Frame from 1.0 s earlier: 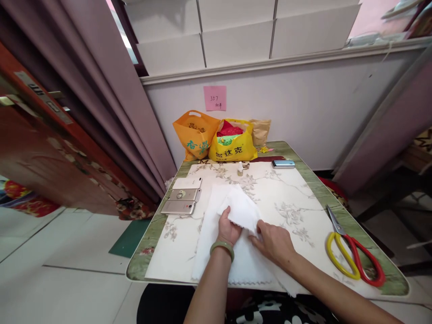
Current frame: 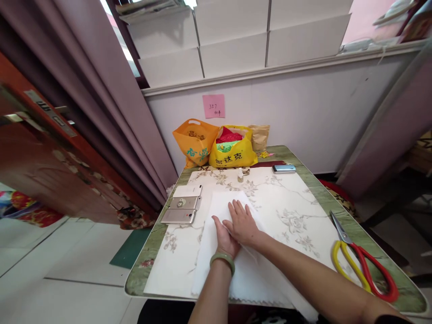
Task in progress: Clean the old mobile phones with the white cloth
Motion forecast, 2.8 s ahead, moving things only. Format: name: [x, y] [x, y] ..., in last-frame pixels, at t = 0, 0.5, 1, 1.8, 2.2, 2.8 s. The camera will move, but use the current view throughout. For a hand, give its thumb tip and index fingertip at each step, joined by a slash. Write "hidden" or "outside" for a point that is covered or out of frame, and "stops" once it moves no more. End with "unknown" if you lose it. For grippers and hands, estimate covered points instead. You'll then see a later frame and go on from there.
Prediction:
white cleaning cloth: [255, 238] [257, 240] [251, 247] [253, 238] stops
left hand: [217, 214]/[235, 205] [220, 211]/[236, 203] [221, 215]/[233, 206] [229, 210]/[237, 203] unknown
right hand: [226, 218]/[230, 204] [229, 208]/[232, 195] [232, 218]/[223, 205] [228, 209]/[228, 196] [226, 232]/[224, 213] [227, 210]/[227, 197]

